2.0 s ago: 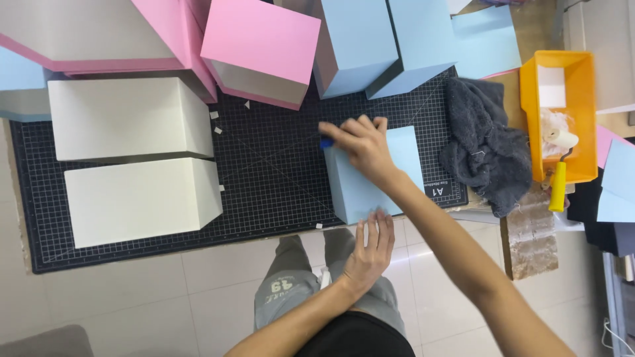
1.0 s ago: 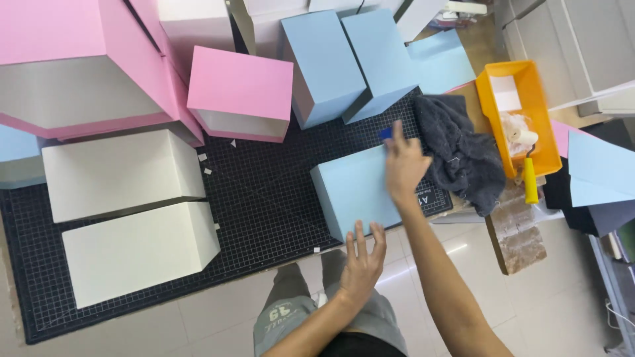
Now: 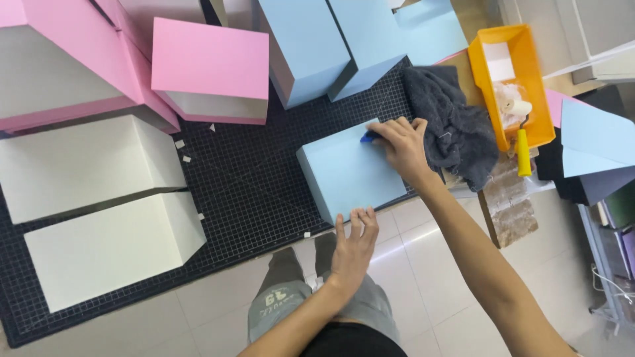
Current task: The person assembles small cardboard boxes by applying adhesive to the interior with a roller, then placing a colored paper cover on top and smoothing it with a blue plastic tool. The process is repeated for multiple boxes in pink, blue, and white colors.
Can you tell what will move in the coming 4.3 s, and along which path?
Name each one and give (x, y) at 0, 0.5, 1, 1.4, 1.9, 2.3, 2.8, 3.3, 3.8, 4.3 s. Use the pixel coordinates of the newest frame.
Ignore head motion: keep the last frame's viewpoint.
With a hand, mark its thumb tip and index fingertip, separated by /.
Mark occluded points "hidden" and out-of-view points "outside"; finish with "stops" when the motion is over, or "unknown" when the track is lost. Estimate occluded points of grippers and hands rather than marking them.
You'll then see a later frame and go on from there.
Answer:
blue plastic smoothing tool: (370, 137) (394, 183) (381, 163) (369, 178) (353, 194) (340, 186) (369, 204) (362, 182) (355, 161) (360, 210)
left hand: (364, 228)/(370, 210) (376, 134)/(377, 103) (377, 134)/(378, 102) (376, 133)/(374, 99) (375, 137)/(375, 97) (367, 132)/(372, 95) (347, 122)/(365, 91) (353, 119)/(372, 89) (346, 110)/(339, 77) (344, 107)/(358, 91)
right hand: (375, 144)/(368, 135) (397, 172)/(392, 180) (395, 162)/(388, 170) (385, 165)/(372, 175) (378, 186)/(356, 190) (362, 186)/(345, 190) (388, 189)/(371, 194) (392, 142)/(383, 148) (365, 163)/(354, 166) (362, 203)/(353, 210)

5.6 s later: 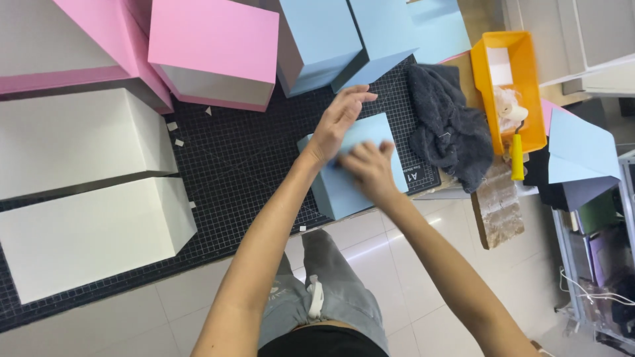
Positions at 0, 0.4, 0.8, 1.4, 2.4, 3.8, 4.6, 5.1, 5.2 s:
light blue covered box: (354, 167) (352, 164) (354, 165) (361, 163) (356, 152) stops
blue plastic smoothing tool: (339, 162) (342, 191) (351, 191) (403, 215) (347, 200) (327, 94) (351, 176) (390, 165) (425, 153)
left hand: (359, 104)/(377, 100) (369, 136)/(387, 130) (368, 135)/(390, 127) (353, 122)/(362, 104) (360, 201)/(309, 171) (346, 192)/(289, 163) (362, 122)/(362, 86) (368, 121)/(362, 83) (368, 121)/(362, 82)
right hand: (349, 163)/(339, 168) (355, 196)/(368, 176) (361, 198)/(370, 179) (409, 203)/(428, 191) (354, 185)/(344, 189) (328, 106)/(324, 78) (359, 188)/(348, 170) (389, 176)/(385, 162) (418, 164)/(422, 144)

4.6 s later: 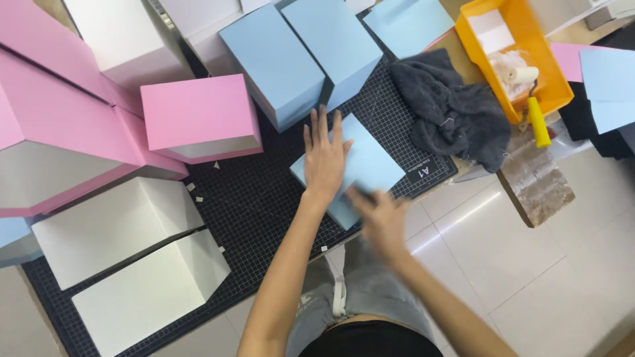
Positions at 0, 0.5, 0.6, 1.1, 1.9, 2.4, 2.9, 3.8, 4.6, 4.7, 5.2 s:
light blue covered box: (350, 170) (347, 168) (350, 168) (359, 174) (359, 168) (361, 169) (362, 167) (364, 170) (359, 171) (357, 169) (377, 169)
blue plastic smoothing tool: (357, 191) (393, 171) (424, 151) (368, 133) (335, 127) (335, 129) (337, 127) (341, 130) (411, 178) (413, 155) (355, 144)
left hand: (351, 140)/(340, 110) (357, 138)/(340, 105) (357, 137)/(340, 105) (335, 143)/(329, 120) (298, 173)/(296, 171) (298, 176)/(299, 174) (314, 190)/(314, 187) (348, 230)/(349, 228) (310, 158)/(299, 154) (312, 175)/(302, 173) (327, 157)/(326, 155)
right hand: (367, 201)/(352, 187) (395, 181)/(386, 170) (422, 162)/(418, 144) (358, 144)/(370, 106) (326, 139)/(332, 102) (325, 140)/(331, 102) (326, 136)/(331, 98) (328, 137)/(335, 101) (407, 188)/(409, 158) (405, 168)/(411, 141) (352, 149)/(350, 120)

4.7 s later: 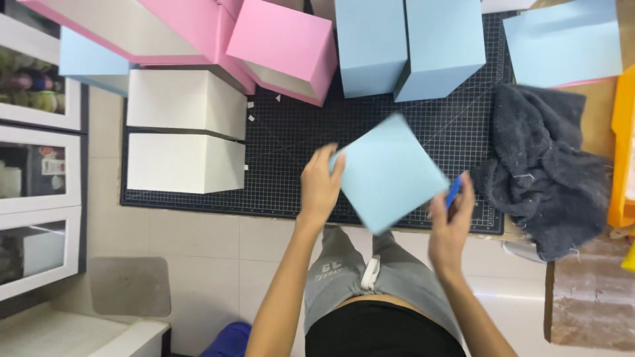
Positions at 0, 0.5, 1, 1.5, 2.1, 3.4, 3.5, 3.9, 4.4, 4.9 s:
light blue covered box: (389, 174) (409, 185) (409, 186) (409, 187) (411, 188) (408, 190) (409, 191) (407, 190) (411, 189) (412, 189)
blue plastic smoothing tool: (453, 193) (405, 149) (400, 151) (399, 150) (399, 149) (401, 252) (418, 242) (452, 168) (411, 162) (409, 163)
left hand: (344, 154)/(340, 148) (370, 146)/(372, 145) (370, 139)/(372, 141) (370, 134)/(372, 135) (362, 171)/(366, 170) (378, 134)/(379, 123) (371, 140)/(374, 130) (358, 192)/(357, 179) (368, 144)/(370, 144) (368, 171)/(369, 170)
right hand: (435, 200)/(462, 178) (400, 153)/(412, 124) (398, 153)/(408, 126) (397, 152)/(408, 125) (396, 152)/(408, 125) (387, 247)/(411, 227) (398, 237)/(427, 218) (437, 172)/(465, 143) (405, 163)/(420, 137) (405, 164)/(420, 138)

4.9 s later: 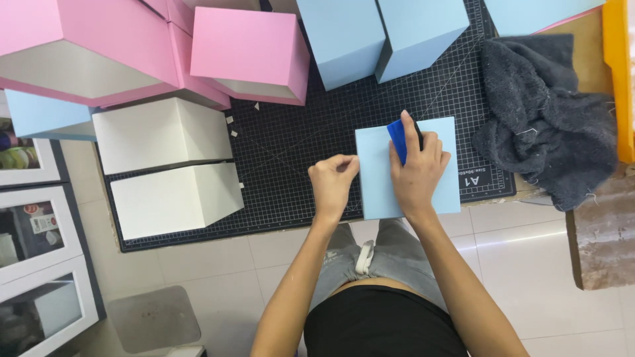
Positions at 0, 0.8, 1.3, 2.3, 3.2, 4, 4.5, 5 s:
light blue covered box: (408, 168) (407, 167) (407, 165) (406, 158) (412, 177) (415, 181) stops
blue plastic smoothing tool: (399, 141) (401, 138) (377, 200) (472, 93) (401, 88) stops
left hand: (359, 159)/(360, 157) (366, 226)/(367, 226) (373, 151)/(341, 120) (379, 148)/(341, 110) (368, 161)/(367, 150) (393, 130)/(396, 129) (373, 169)/(373, 168) (354, 202)/(355, 201)
right hand: (395, 143)/(405, 113) (394, 141)/(406, 112) (381, 209)/(374, 186) (475, 111)/(461, 73) (410, 156)/(428, 134) (406, 154)/(426, 134) stops

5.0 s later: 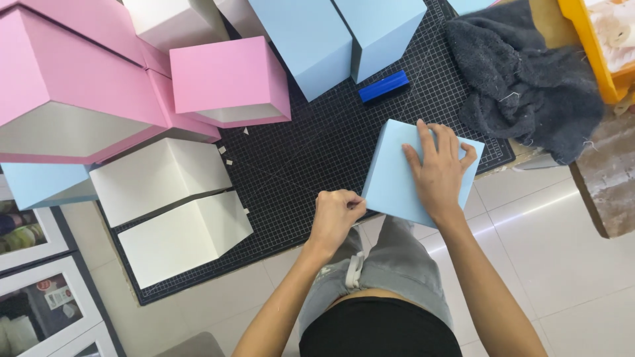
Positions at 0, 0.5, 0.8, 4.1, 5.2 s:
light blue covered box: (422, 175) (423, 177) (446, 170) outside outside
light blue box with bare cardboard panel: (46, 184) (46, 184) (46, 184) hidden (382, 146)
left hand: (367, 205)/(368, 204) (349, 172)/(350, 169) (411, 174)/(386, 151) unknown
right hand: (405, 145)/(421, 124) (463, 176)/(486, 164) (495, 179)/(480, 170) outside outside

